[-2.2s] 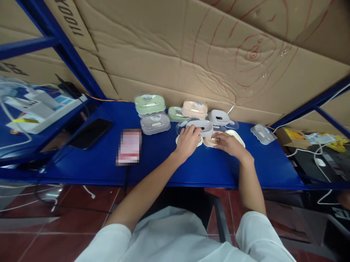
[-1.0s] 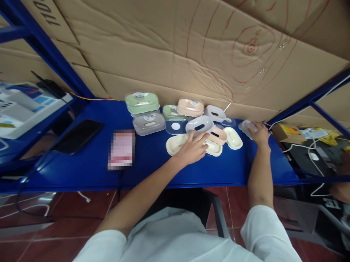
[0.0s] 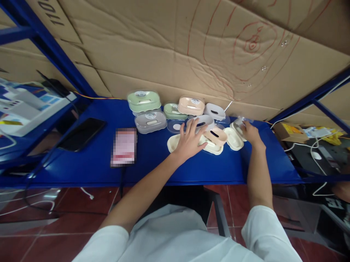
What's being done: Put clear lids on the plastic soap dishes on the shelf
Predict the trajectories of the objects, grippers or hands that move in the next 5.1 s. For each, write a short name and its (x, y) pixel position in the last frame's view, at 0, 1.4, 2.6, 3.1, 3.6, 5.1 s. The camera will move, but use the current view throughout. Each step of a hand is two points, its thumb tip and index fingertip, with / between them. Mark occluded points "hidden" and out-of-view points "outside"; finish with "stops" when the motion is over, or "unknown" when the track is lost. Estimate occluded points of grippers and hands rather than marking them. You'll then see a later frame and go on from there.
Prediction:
gray slotted soap dish insert: (202, 122) (205, 130) stops
clear lid with sticker: (191, 103) (195, 104) (207, 107) (183, 153) stops
peach slotted soap dish insert: (191, 108) (194, 109) (183, 116) (183, 110) (182, 120) (199, 126)
gray slotted soap dish insert: (240, 130) (249, 139) stops
left hand: (205, 142)/(206, 128) (188, 113)/(190, 101) (191, 120)/(192, 118) (189, 115)/(189, 106) (199, 131)/(201, 120) (177, 108)/(178, 102)
right hand: (241, 126)/(240, 122) (209, 110)/(207, 106) (214, 95)/(215, 106) (207, 103)/(205, 109) (201, 117)/(199, 108) (202, 118)/(205, 117)

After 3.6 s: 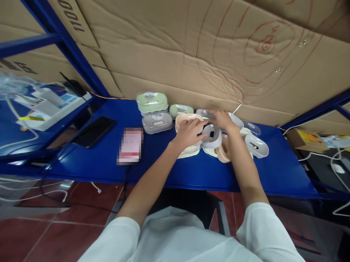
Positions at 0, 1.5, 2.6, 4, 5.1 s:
peach slotted soap dish insert: (187, 122) (204, 129) (204, 129) (205, 134) (200, 135)
gray slotted soap dish insert: (157, 124) (157, 124) (157, 124) (168, 124) (168, 136)
clear lid with sticker: (157, 118) (157, 118) (157, 118) (165, 118) (189, 117)
left hand: (205, 134)/(207, 123) (184, 110)/(184, 103) (183, 120)/(188, 118) (162, 130)/(165, 117) (171, 145)/(171, 140)
right hand: (207, 120)/(205, 111) (209, 121)/(211, 120) (209, 119)/(205, 113) (199, 134)/(200, 136) (197, 127)/(194, 122)

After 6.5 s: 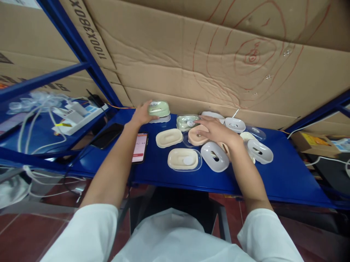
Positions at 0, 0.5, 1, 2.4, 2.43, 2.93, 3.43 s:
green slotted soap dish insert: (159, 110) (190, 117) (185, 116) (211, 111) stops
clear lid with sticker: (158, 105) (191, 111) (209, 112) hidden hidden hidden hidden
cream soap dish base: hidden hidden (184, 124) (184, 113) stops
gray slotted soap dish insert: (161, 119) (161, 119) (161, 119) (174, 112) (177, 111) (169, 100) (170, 105)
clear lid with sticker: hidden (156, 112) (156, 112) (174, 106) (177, 106) (164, 98) (165, 106)
cream soap dish base: hidden hidden hidden hidden hidden (192, 114) (181, 127)
left hand: (160, 117)/(151, 100) (194, 128)/(185, 102) (193, 125)/(182, 103) (172, 110)/(172, 111) (174, 109)/(176, 112) (163, 101)/(167, 103) (168, 107)/(167, 107)
right hand: (198, 131)/(194, 121) (202, 120)/(197, 107) (193, 124)/(190, 120) (193, 123)/(187, 107) (191, 124)/(185, 106) (201, 114)/(195, 111) (187, 113)/(184, 104)

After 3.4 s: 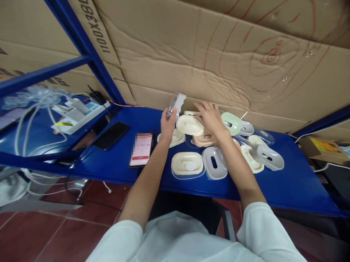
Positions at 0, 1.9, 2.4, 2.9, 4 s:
cream soap dish base: (187, 164) (190, 164) (187, 165) (190, 165) (191, 173)
clear lid with sticker: (189, 166) (189, 166) (186, 167) (187, 164) (174, 155)
gray slotted soap dish insert: (178, 106) (199, 108) stops
clear lid with sticker: (172, 106) (169, 120) stops
left hand: (176, 107)/(174, 106) (191, 174)/(189, 165) (189, 174)/(189, 166) (190, 177)/(188, 165) (176, 167)/(176, 162)

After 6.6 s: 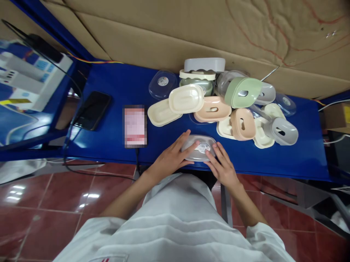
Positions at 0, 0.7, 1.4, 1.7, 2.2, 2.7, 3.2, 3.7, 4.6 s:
gray slotted soap dish insert: (199, 149) (197, 149) (127, 87) (113, 90) stops
clear lid with sticker: (200, 147) (199, 147) (129, 80) (123, 79) stops
peach slotted soap dish insert: (213, 109) (213, 109) (213, 109) (213, 111) (210, 147) (218, 144) (194, 150) (188, 156) (189, 153)
cream soap dish base: (186, 99) (186, 99) (186, 99) (186, 99) (186, 99) (180, 141) (175, 151) hidden hidden
left hand: (192, 162)/(199, 142) (191, 162)/(199, 145) (141, 100)/(121, 75) (164, 123)/(165, 111) (191, 159)/(193, 144) (175, 154)/(178, 150) (180, 164)/(184, 154) (177, 167)/(180, 159) (183, 166)/(185, 154)
right hand: (208, 162)/(206, 153) (208, 164)/(206, 155) (206, 147)/(199, 135) (212, 126)/(208, 119) (211, 161)/(209, 158) (217, 158)/(217, 152) (193, 167)/(184, 161) (192, 173)/(180, 169) (219, 132)/(217, 122)

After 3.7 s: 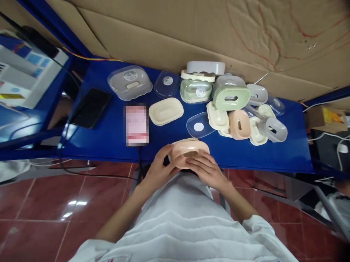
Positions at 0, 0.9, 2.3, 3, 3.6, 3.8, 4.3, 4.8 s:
peach slotted soap dish insert: (189, 154) (190, 150) (194, 154) (139, 97) (126, 74) stops
peach slotted soap dish insert: (240, 124) (240, 124) (240, 124) (240, 124) (240, 124) (240, 124) (242, 125) (235, 131)
cream soap dish base: (166, 111) (166, 111) (166, 111) (166, 111) (166, 111) (166, 111) (187, 132) (197, 151)
clear lid with sticker: (200, 125) (200, 124) (196, 150) (134, 93) (120, 67) stops
left hand: (179, 165)/(182, 156) (185, 163)/(188, 152) (187, 164)/(190, 150) (145, 118)/(123, 93) (128, 89)/(101, 58) (131, 92)/(106, 63) (182, 148)/(189, 141) (187, 161)/(195, 154)
right hand: (194, 169)/(183, 166) (219, 130)/(217, 121) (195, 168)/(190, 153) (199, 155)/(198, 139) (194, 151)/(190, 139) (182, 141)/(176, 126) (211, 130)/(211, 119) (232, 147)/(232, 136)

